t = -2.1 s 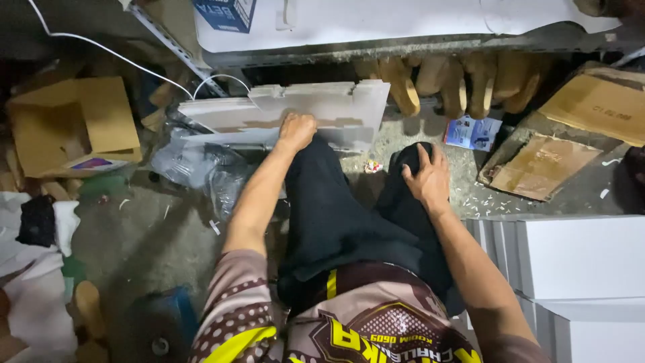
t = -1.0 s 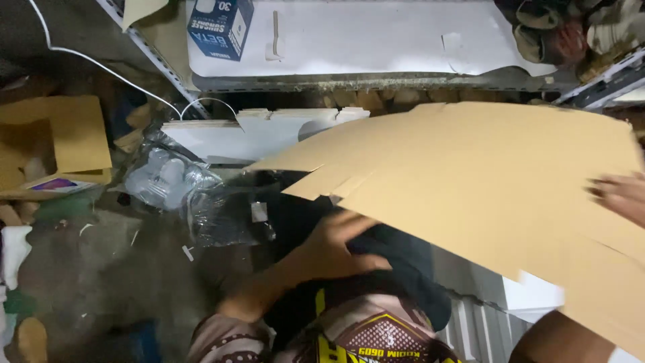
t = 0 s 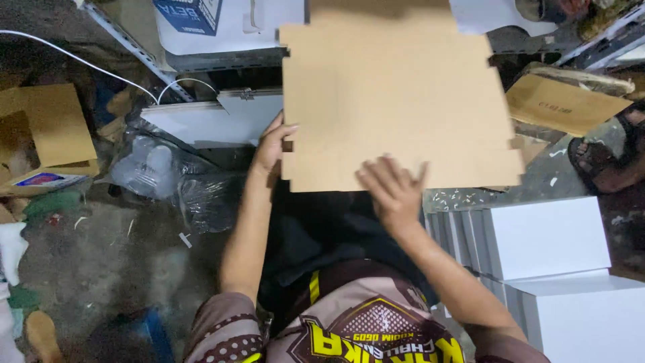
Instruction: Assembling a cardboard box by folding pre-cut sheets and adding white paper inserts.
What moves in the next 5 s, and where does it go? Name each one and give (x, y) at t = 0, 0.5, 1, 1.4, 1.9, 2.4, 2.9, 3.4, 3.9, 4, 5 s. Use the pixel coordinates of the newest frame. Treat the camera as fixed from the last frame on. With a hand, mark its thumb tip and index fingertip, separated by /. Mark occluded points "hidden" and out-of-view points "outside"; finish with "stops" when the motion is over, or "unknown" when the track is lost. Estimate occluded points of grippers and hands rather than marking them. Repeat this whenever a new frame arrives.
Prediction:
brown and white pre-cut cardboard sheet: (388, 76) (353, 97) (347, 119) (349, 127) (351, 127) (349, 129) (348, 128) (350, 127) stops
left hand: (301, 124)/(295, 100) (274, 152)/(272, 135) (257, 141)/(247, 134) (399, 195)/(402, 185) (418, 194)/(425, 186) (420, 190)/(419, 189) (351, 161)/(350, 157) (227, 195)/(239, 199) (275, 193)/(275, 202) stops
right hand: (371, 183)/(358, 173) (450, 167)/(457, 162) (437, 187)/(432, 194) (427, 195)/(426, 195) (425, 195)/(427, 196) (425, 193)/(426, 192) (434, 194)/(432, 193) (459, 168)/(461, 162) (315, 212)/(306, 193) (313, 210)/(306, 192) (296, 199)/(300, 194)

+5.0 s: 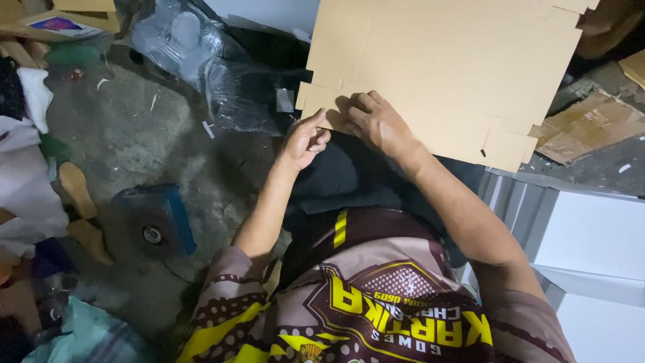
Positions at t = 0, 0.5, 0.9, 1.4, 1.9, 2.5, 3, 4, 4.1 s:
brown and white pre-cut cardboard sheet: (443, 48) (445, 49) (448, 53) (444, 51) (444, 54) (436, 72) (448, 68) (435, 56) (436, 55)
left hand: (324, 109)/(320, 124) (324, 114)/(320, 123) (304, 108)/(301, 106) (383, 149)/(393, 112) (387, 147)/(407, 112) (373, 175)/(395, 146) (392, 178)/(394, 149) (407, 102)/(417, 25) (405, 96)/(414, 25)
right hand: (344, 125)/(351, 120) (346, 117)/(348, 118) (504, 142)/(500, 147) (491, 175)/(500, 162) (441, 160)/(448, 123) (437, 195)/(442, 158) (461, 192)/(456, 158) (458, 101)/(465, 63) (398, 133)/(407, 94)

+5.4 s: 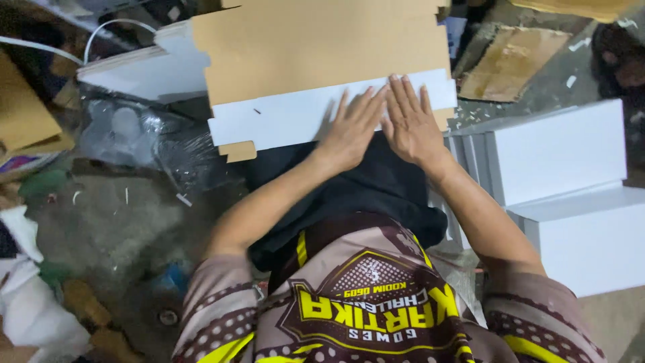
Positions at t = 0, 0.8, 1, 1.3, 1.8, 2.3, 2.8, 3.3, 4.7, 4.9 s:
brown and white pre-cut cardboard sheet: (328, 55) (327, 44) (328, 45) (331, 54) (333, 54) (334, 56) (337, 59) stops
left hand: (367, 134)/(382, 102) (288, 149)/(273, 115) (294, 143)/(272, 108) (322, 124)/(312, 93) (393, 111)/(395, 95) (393, 112)/(399, 102) (398, 121)/(406, 114) (401, 121)/(407, 116) (411, 125)/(413, 108) (413, 126)/(415, 110)
right hand: (381, 121)/(385, 88) (378, 121)/(385, 87) (388, 117)/(397, 83) (469, 120)/(481, 92) (427, 145)/(429, 127) (418, 145)/(428, 124) (410, 140)/(428, 117) (417, 124)/(441, 96) (404, 133)/(407, 121) (403, 133)/(407, 113)

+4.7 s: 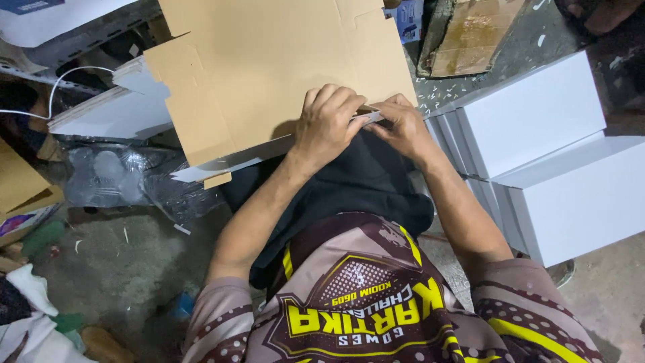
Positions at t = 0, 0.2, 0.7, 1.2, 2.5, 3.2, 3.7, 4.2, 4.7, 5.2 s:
brown and white pre-cut cardboard sheet: (284, 65) (284, 65) (281, 65) (281, 66) (280, 65) (281, 65) (281, 68) (280, 68) (279, 68) (261, 67)
left hand: (367, 118)/(365, 102) (369, 119)/(367, 103) (363, 125)/(363, 112) (342, 131)/(344, 118) (346, 128)/(348, 124) (347, 129)/(349, 126) (347, 129)/(348, 126) (349, 132)/(343, 106) (321, 144)/(312, 135) (285, 156)/(278, 156)
right hand: (366, 126)/(365, 114) (365, 127)/(365, 107) (369, 127)/(365, 104) (368, 127)/(365, 105) (368, 121)/(369, 116) (369, 124)/(372, 121) (365, 128)/(370, 118) (375, 120)/(369, 92) (376, 93)/(381, 80) (330, 147)/(331, 137)

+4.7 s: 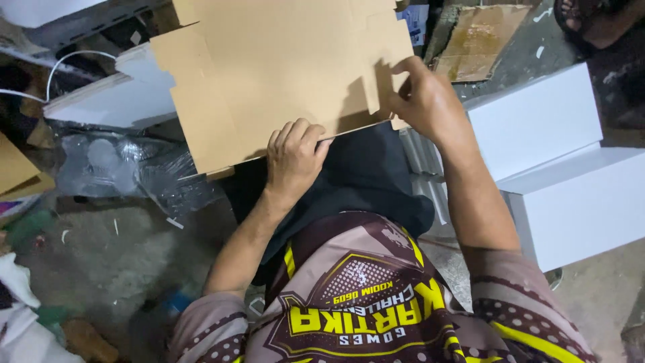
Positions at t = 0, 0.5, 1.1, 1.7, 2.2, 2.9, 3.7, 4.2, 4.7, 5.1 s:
brown and white pre-cut cardboard sheet: (292, 61) (282, 57) (264, 61) (271, 65) (272, 64) (267, 66) (278, 62) stops
left hand: (329, 140)/(322, 130) (293, 150)/(286, 150) (189, 170)/(139, 162) (238, 183)/(225, 171) (245, 172)/(235, 165) (235, 163)/(228, 169) (250, 160)/(239, 170) (245, 161)/(243, 159) (243, 166)/(241, 161) (243, 167)/(241, 161)
right hand: (389, 91)/(394, 79) (340, 143)/(340, 133) (257, 159)/(257, 153) (244, 158)/(243, 154) (244, 161)/(243, 158) (253, 156)/(253, 157) (266, 157)/(262, 139) (275, 154)/(281, 150) (271, 157)/(277, 155) (270, 157)/(277, 155)

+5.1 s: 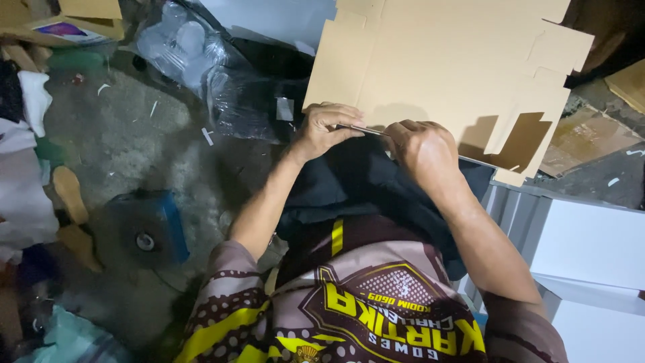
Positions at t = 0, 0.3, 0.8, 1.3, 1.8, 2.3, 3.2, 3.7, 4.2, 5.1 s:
brown and white pre-cut cardboard sheet: (443, 57) (444, 59) (442, 59) (445, 57) (460, 55) (459, 58) (444, 68) (446, 65) (435, 68) (434, 68)
left hand: (362, 132)/(363, 126) (359, 129)/(357, 129) (355, 128)/(359, 121) (352, 131)/(347, 123) (338, 77)/(341, 50) (371, 116)/(348, 103) (353, 176)/(344, 161) outside outside (358, 11)/outside
right hand: (386, 138)/(391, 140) (386, 139)/(392, 141) (406, 154)/(415, 124) (358, 150)/(364, 83) (434, 131)/(442, 93) (514, 163)/(521, 167) (461, 222)/(468, 208) (593, 79)/(588, 76) (574, 51)/(591, 40) (538, 60)/(581, 9)

